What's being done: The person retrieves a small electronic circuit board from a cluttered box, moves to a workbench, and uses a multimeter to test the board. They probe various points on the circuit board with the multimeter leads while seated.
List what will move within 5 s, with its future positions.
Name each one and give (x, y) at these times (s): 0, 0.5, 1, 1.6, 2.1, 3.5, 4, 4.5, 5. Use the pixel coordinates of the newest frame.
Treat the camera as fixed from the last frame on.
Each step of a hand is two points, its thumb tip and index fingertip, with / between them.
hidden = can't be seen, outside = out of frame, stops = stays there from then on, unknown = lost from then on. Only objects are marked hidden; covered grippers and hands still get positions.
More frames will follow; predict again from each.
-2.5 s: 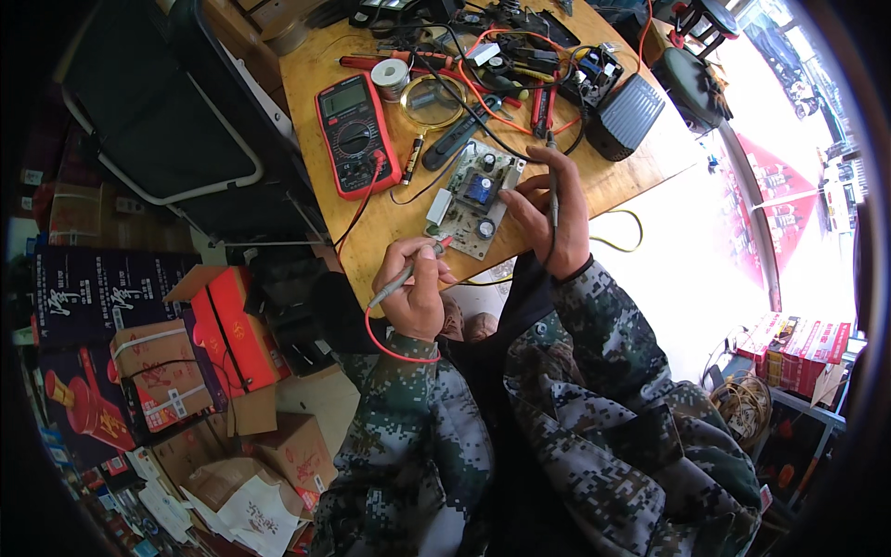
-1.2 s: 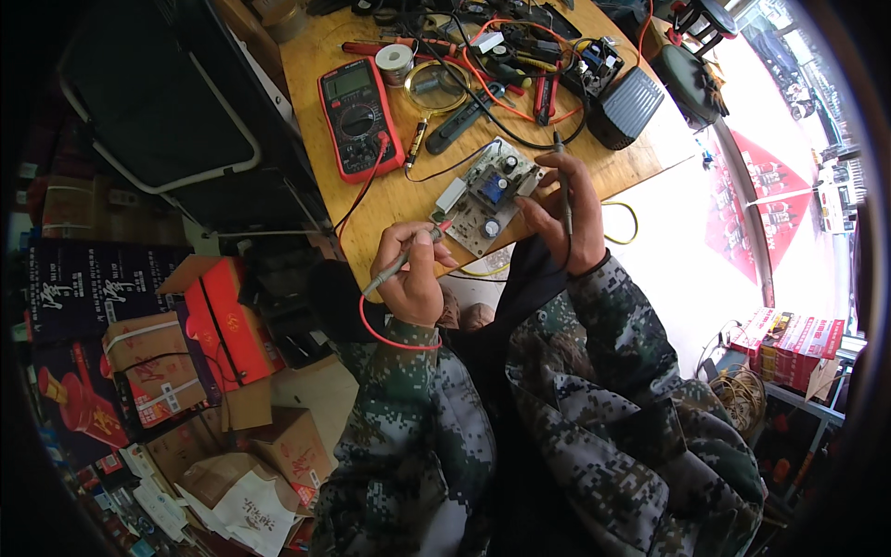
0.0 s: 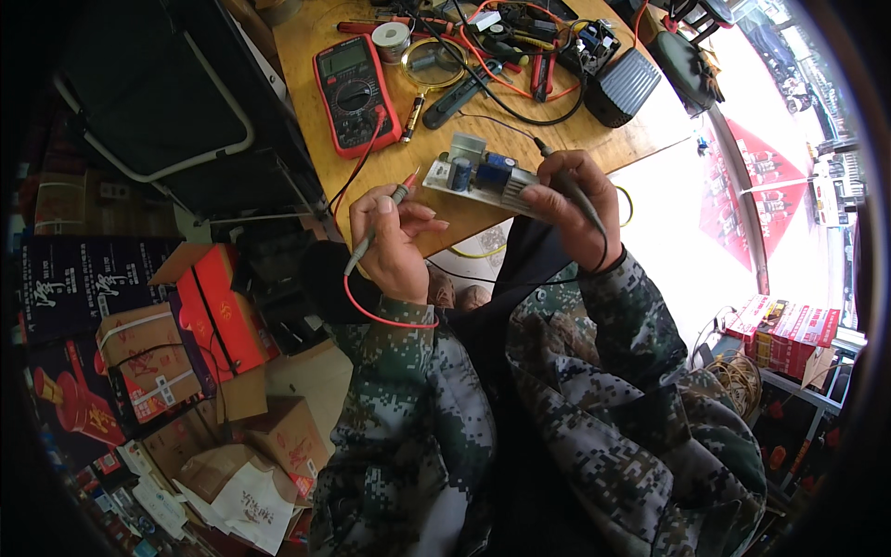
green circuit board: (490, 178) (505, 157) (503, 158) (515, 142) (482, 170) (485, 162) (486, 165) (492, 168) (493, 168)
multimeter probe with black lead: (571, 188) (589, 155) (604, 174) (606, 169) (579, 183) (573, 181) (581, 177) (591, 178) (551, 122)
left hand: (379, 200)/(389, 187) (389, 195)/(396, 175) (391, 195)/(400, 176) (391, 196)/(404, 179) (374, 195)/(383, 173) (387, 192)/(395, 168) (380, 197)/(388, 171) (388, 193)/(394, 175) (392, 192)/(399, 175)
right hand: (528, 194)/(542, 175) (551, 145)/(558, 136) (564, 183)/(578, 153) (583, 158)/(575, 146) (554, 171)/(544, 163) (523, 221)/(550, 154) (538, 214)/(555, 154) (554, 206)/(566, 148) (570, 119)/(557, 114)

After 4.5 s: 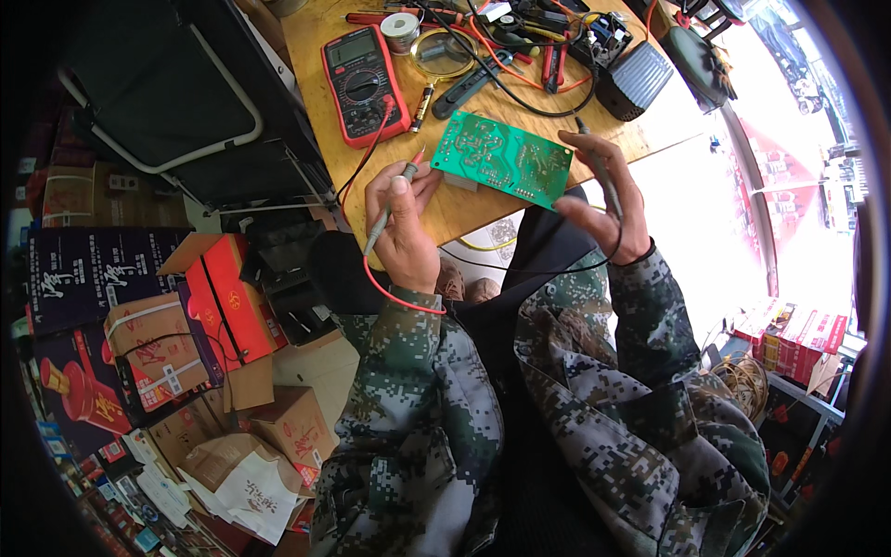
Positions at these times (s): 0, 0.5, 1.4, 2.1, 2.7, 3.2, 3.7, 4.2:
multimeter probe with black lead: (601, 170) (561, 113) (536, 155) (525, 163) stops
right hand: (563, 198)/(576, 139) (580, 110)/(567, 105) (555, 189)/(530, 164) (540, 199)/(520, 175) (533, 205)/(515, 179) (539, 199)/(517, 178) stops

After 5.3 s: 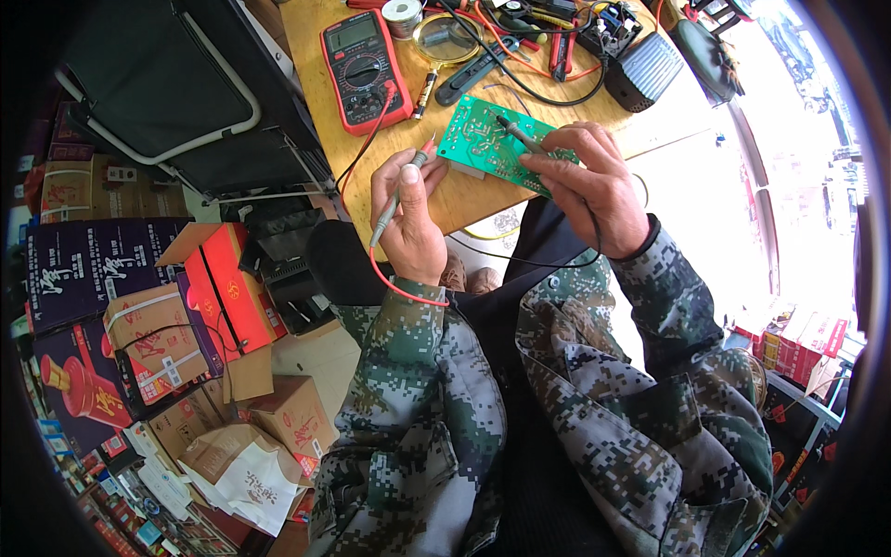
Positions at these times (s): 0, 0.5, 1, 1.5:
multimeter probe with black lead: (535, 148) (537, 143) (551, 141) (596, 185)
right hand: (554, 187)/(531, 160) (557, 185)/(535, 156) (567, 180)/(551, 151) (592, 210)/(584, 177)

